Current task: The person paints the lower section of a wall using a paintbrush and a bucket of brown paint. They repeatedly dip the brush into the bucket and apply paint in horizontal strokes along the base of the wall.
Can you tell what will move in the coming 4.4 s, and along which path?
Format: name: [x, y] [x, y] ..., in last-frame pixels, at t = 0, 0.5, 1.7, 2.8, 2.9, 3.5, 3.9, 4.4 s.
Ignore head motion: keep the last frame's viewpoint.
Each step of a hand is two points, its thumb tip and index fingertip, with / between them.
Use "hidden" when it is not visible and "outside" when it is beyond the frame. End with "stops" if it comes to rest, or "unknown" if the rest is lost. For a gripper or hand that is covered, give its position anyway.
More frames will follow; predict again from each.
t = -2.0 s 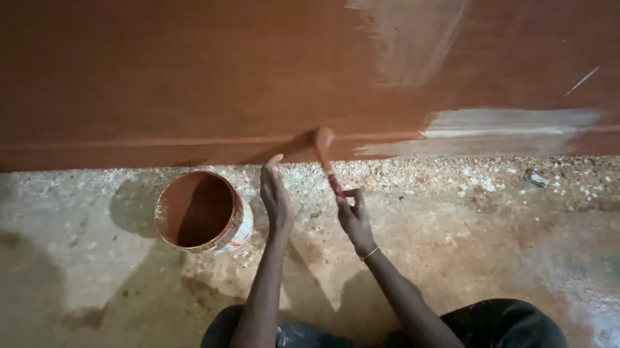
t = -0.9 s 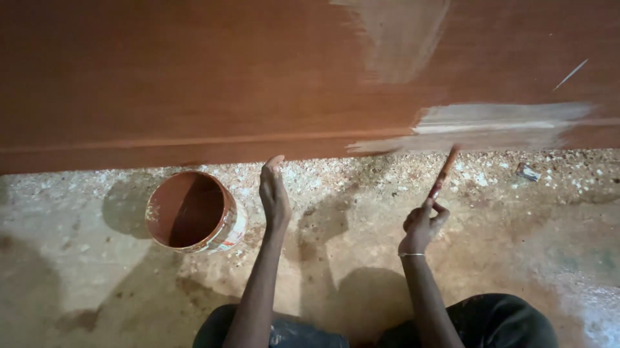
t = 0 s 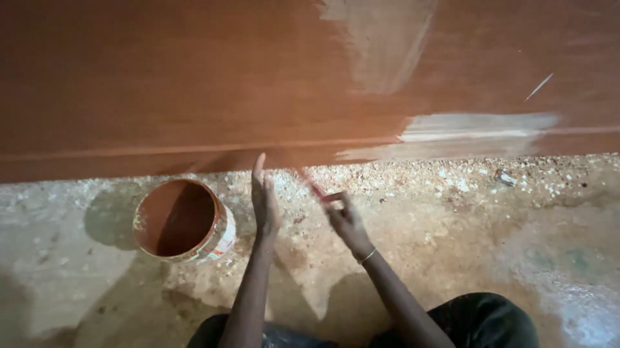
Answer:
paintbrush with red handle: [304, 178] [379, 165] [399, 173] [381, 161] [426, 153] [428, 153] [321, 157] [339, 140]
left hand: [267, 176]/[261, 155] [246, 173]/[245, 153] [252, 171]/[251, 154] [279, 178]/[276, 161] [283, 179]/[279, 160] [272, 177]/[271, 162] [262, 177]/[264, 168] [218, 178]/[222, 165]
right hand: [330, 206]/[329, 202] [372, 197]/[376, 194] [392, 198]/[395, 201] [387, 188]/[387, 181] [418, 185]/[419, 185] [421, 183]/[421, 183] [350, 191]/[347, 185] [336, 175]/[338, 172]

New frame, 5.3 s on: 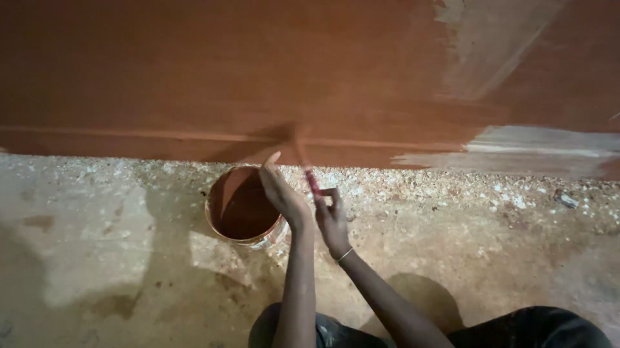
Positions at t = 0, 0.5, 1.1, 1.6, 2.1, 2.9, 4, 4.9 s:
paintbrush with red handle: [305, 166] [488, 169] [511, 160] [388, 167] [497, 177] [254, 201] [293, 185] [295, 190]
left hand: [268, 168]/[279, 155] [345, 168]/[347, 155] [344, 170]/[341, 154] [333, 171]/[340, 163] [328, 164]/[337, 159] [235, 247]/[234, 243] [239, 252]/[240, 244] [230, 251]/[236, 238]
right hand: [319, 197]/[319, 196] [487, 201]/[488, 206] [515, 192]/[513, 197] [413, 204]/[410, 199] [499, 220]/[503, 217] [275, 196]/[273, 189] [320, 180]/[327, 167] [340, 194]/[311, 186]

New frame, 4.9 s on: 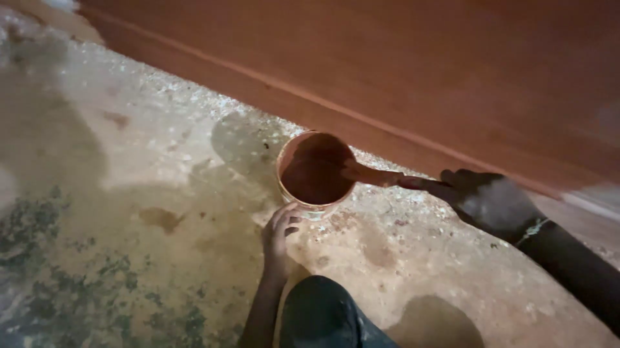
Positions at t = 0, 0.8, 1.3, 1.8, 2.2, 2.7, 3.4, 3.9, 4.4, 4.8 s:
paintbrush with red handle: [387, 179] [541, 223] [523, 232] [582, 255] [507, 220] [463, 215] [480, 216] [498, 216] [535, 228] [509, 215]
left hand: [285, 216]/[293, 205] [467, 192]/[462, 173] [472, 200]/[469, 184] [475, 199]/[470, 186] [466, 198]/[463, 185] [465, 195]/[461, 181] [464, 195]/[460, 182] [465, 197]/[460, 183] [465, 196]/[460, 182] [460, 192]/[456, 179]
right hand: [436, 200]/[408, 181] [523, 255]/[520, 257] [509, 255]/[508, 259] [554, 268]/[554, 272] [513, 251]/[502, 246] [472, 247]/[475, 241] [494, 248]/[496, 244] [499, 252]/[501, 249] [519, 255]/[517, 255] [506, 251]/[504, 246]

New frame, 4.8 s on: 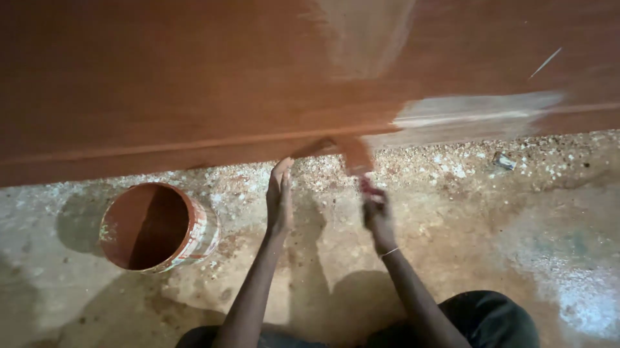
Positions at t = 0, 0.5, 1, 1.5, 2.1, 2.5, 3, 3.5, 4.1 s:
paintbrush with red handle: [359, 167] [325, 182] [372, 167] [413, 170] [384, 172] [321, 178] [341, 172] [413, 164] [414, 160]
right hand: [368, 200]/[368, 196] [336, 210]/[339, 205] [371, 196]/[375, 196] [399, 197]/[401, 200] [385, 193]/[373, 193] [342, 202]/[334, 209] [354, 196]/[344, 202] [401, 186]/[388, 189] [404, 187]/[390, 189]

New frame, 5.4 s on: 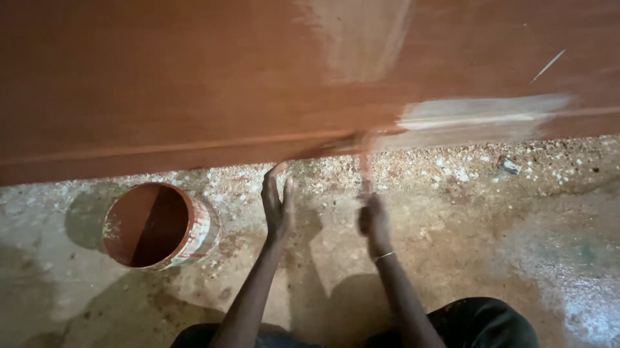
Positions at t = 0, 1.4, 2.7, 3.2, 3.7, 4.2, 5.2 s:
paintbrush with red handle: [365, 172] [327, 187] [348, 176] [316, 187] [315, 180] [349, 170] [332, 176]
left hand: [290, 180]/[283, 165] [295, 182]/[288, 166] [296, 181]/[289, 166] [293, 182]/[287, 166] [288, 181]/[282, 166] [236, 177]/[252, 161] [211, 161]/[223, 140]
right hand: [373, 196]/[363, 202] [351, 210]/[352, 202] [355, 209]/[359, 201] [334, 218]/[339, 204] [334, 213]/[336, 207] [351, 196]/[356, 191] [334, 204]/[339, 195]

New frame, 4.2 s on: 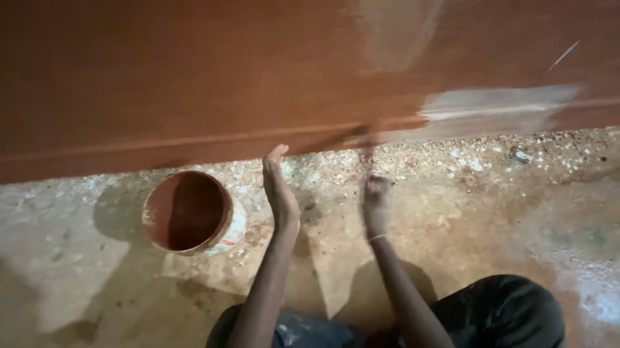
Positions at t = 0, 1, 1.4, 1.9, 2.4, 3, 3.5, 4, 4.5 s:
paintbrush with red handle: [368, 159] [352, 165] [307, 161] [421, 158] [386, 137] [385, 150] [329, 178] [383, 157] [358, 162]
left hand: [273, 162]/[283, 148] [248, 147]/[255, 129] [244, 148]/[255, 131] [254, 146]/[263, 130] [259, 148]/[266, 133] [309, 159]/[307, 143] [298, 155]/[298, 140] [255, 144]/[265, 127] [234, 137]/[245, 119]
right hand: [370, 183]/[375, 179] [355, 192]/[359, 184] [313, 192]/[319, 183] [402, 181]/[414, 178] [393, 166]/[395, 156] [396, 182]/[396, 170] [350, 203]/[349, 193] [378, 183]/[382, 180] [356, 192]/[363, 185]

